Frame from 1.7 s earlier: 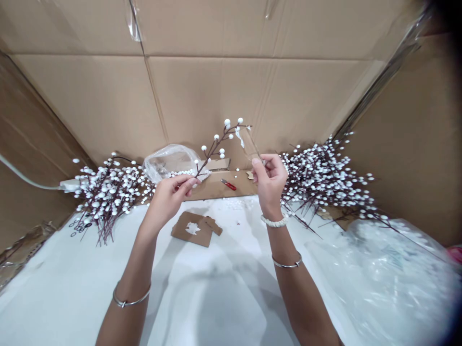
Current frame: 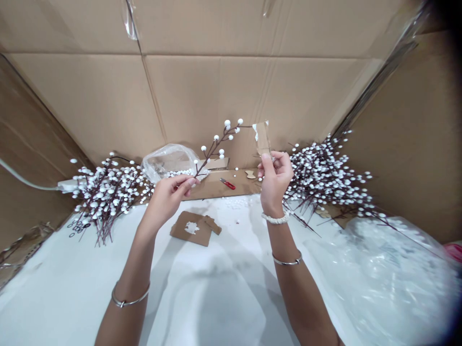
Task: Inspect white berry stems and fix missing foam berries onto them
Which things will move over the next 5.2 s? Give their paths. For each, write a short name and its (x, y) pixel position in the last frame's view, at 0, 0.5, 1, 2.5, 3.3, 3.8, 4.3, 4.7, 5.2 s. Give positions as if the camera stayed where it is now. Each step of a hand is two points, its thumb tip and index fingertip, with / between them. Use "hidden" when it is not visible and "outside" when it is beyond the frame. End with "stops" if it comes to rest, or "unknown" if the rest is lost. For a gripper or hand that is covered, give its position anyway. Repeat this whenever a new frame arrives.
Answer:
brown stem with white berries: (214, 147) (214, 147) (205, 142) (210, 136) (250, 113) (221, 132) (209, 136) (209, 132) (196, 138)
cardboard glue applicator strip: (263, 140) (260, 141) (228, 163) (205, 219) stops
white foam berry: hidden hidden hidden hidden hidden (192, 168) (189, 164) (187, 164) (183, 162)
left hand: (194, 180)/(196, 190) (195, 179)/(197, 188) (188, 177)/(192, 185) (192, 175)/(196, 183) (189, 174)/(186, 171) (190, 166)/(190, 163) (190, 167)/(183, 160) (187, 165)/(183, 158) (181, 160)/(182, 161)
right hand: (264, 154)/(269, 159) (263, 154)/(267, 159) (235, 170)/(235, 172) (205, 165)/(202, 168) (238, 146)/(233, 152) (219, 152)/(214, 162) (208, 159)/(203, 167) (206, 162)/(200, 169) (195, 171)/(194, 175)

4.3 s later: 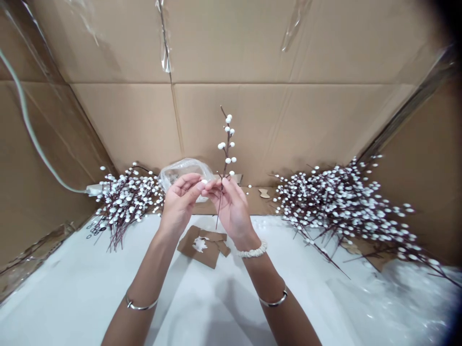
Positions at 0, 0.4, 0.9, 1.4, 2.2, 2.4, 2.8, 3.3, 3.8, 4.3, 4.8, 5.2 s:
brown stem with white berries: (227, 157) (227, 153) (214, 158) (216, 157) (213, 160) (212, 158) (227, 153) (243, 163) (254, 157) (245, 158) (222, 168) (219, 171)
white foam berry: (204, 182) (203, 182) (199, 180) (203, 181) (207, 181) (206, 181) (214, 174) hidden hidden hidden hidden hidden
left hand: (205, 185)/(199, 177) (203, 182)/(199, 175) (198, 178)/(198, 178) (201, 180)/(200, 179) (206, 183)/(204, 179) (205, 183)/(203, 177) (221, 200)/(222, 204) (224, 207)/(224, 214) (200, 185)/(198, 186) (206, 183)/(201, 183) (194, 173)/(190, 166) (198, 172)/(192, 163)
right hand: (223, 179)/(218, 186) (221, 181)/(215, 188) (210, 189)/(208, 193) (211, 187)/(210, 193) (212, 186)/(211, 192) (211, 185)/(209, 191) (221, 179)/(217, 184) (235, 172)/(234, 170) (244, 170)/(243, 171) (240, 170)/(238, 170) (220, 179)/(219, 179) (216, 182)/(218, 183)

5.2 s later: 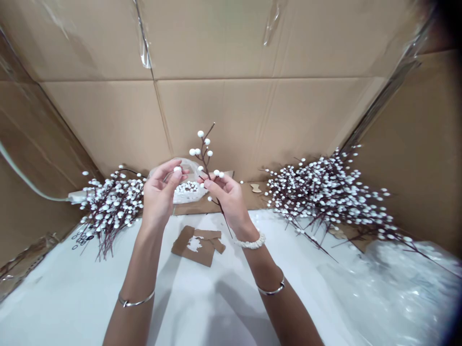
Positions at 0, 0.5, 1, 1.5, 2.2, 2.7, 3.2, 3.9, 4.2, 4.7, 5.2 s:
brown stem with white berries: (206, 169) (202, 174) (206, 176) (207, 177) (208, 177) (225, 171) (239, 179) (231, 181) (232, 180) (215, 191) (213, 196)
white foam berry: (178, 170) (190, 173) (196, 174) (197, 176) (199, 175) (221, 162) hidden hidden hidden hidden hidden
white foam berry: hidden hidden hidden hidden hidden hidden hidden hidden hidden (185, 170) (199, 172)
left hand: (185, 171)/(179, 162) (191, 175)/(188, 170) (197, 178)/(192, 173) (200, 179)/(194, 175) (201, 179)/(194, 172) (224, 208)/(224, 218) (223, 208)/(221, 215) (197, 188)/(193, 187) (199, 182)/(196, 183) (187, 171)/(185, 165) (198, 175)/(196, 167)
right hand: (204, 180)/(206, 181) (199, 184)/(203, 186) (201, 183)/(210, 190) (202, 182)/(208, 188) (203, 182)/(205, 183) (222, 169)/(220, 172) (245, 162)/(243, 162) (231, 166)/(230, 170) (232, 166)/(231, 171) (210, 176)/(205, 180) (207, 179)/(206, 185)

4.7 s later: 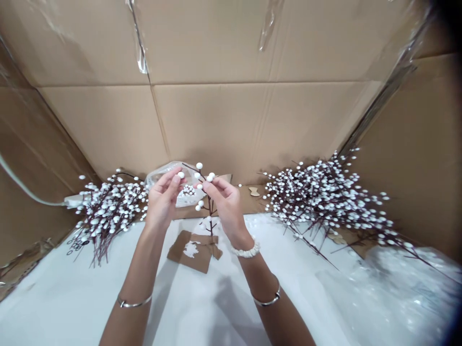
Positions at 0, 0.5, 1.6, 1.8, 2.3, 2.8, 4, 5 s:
brown stem with white berries: (209, 197) (208, 202) (211, 204) (211, 205) (212, 207) (211, 208) (213, 196) (234, 205)
white foam berry: (180, 175) (194, 177) (197, 178) (197, 178) (196, 178) (194, 179) hidden hidden
left hand: (182, 176)/(181, 169) (192, 180)/(191, 172) (197, 181)/(196, 174) (197, 182)/(196, 175) (198, 184)/(194, 177) (198, 185)/(194, 178) (212, 207)/(214, 210) unknown
right hand: (204, 181)/(199, 186) (202, 184)/(200, 190) (204, 183)/(203, 190) (204, 183)/(204, 190) (203, 185)/(203, 190) (202, 185)/(202, 189) (217, 181)/(213, 182) (244, 169)/(237, 174)

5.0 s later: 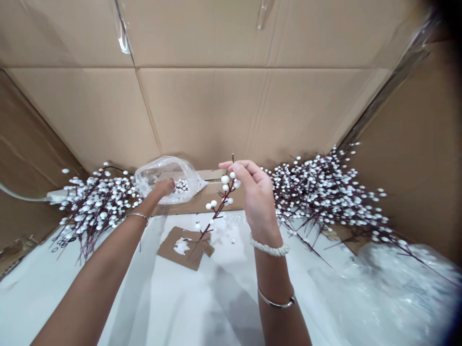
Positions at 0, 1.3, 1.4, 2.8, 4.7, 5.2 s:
brown stem with white berries: (222, 204) (194, 234) (195, 236) (191, 226) (113, 183) hidden
right hand: (234, 164)/(227, 170) (183, 187)/(185, 198) (183, 188)/(185, 198) (184, 185)/(184, 193) (228, 169)/(229, 160) (251, 215)/(249, 218)

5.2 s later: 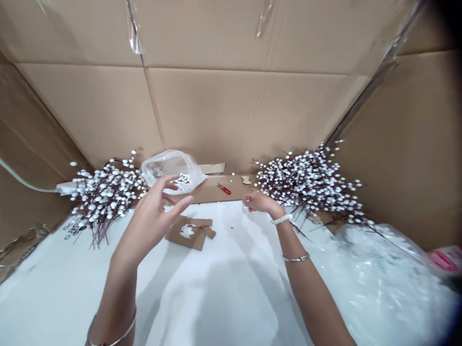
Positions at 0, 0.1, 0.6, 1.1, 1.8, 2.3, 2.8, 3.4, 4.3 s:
brown stem with white berries: hidden hidden hidden hidden (274, 202) (273, 208) (272, 191) (191, 156) (152, 133)
left hand: (191, 196)/(180, 178) (188, 197)/(179, 177) (172, 198)/(164, 178) (172, 199)/(169, 187) (172, 200)/(171, 192) (171, 201)/(170, 193) (176, 199)/(175, 194) (181, 193)/(183, 207) (154, 180)/(160, 188)
right hand: (248, 203)/(246, 205) (260, 205)/(258, 208) (283, 214)/(282, 218) (284, 208)/(284, 208) (276, 211)/(274, 210) (275, 213)/(273, 214) (268, 191)/(271, 194) (214, 169)/(217, 159) (208, 221)/(207, 221)

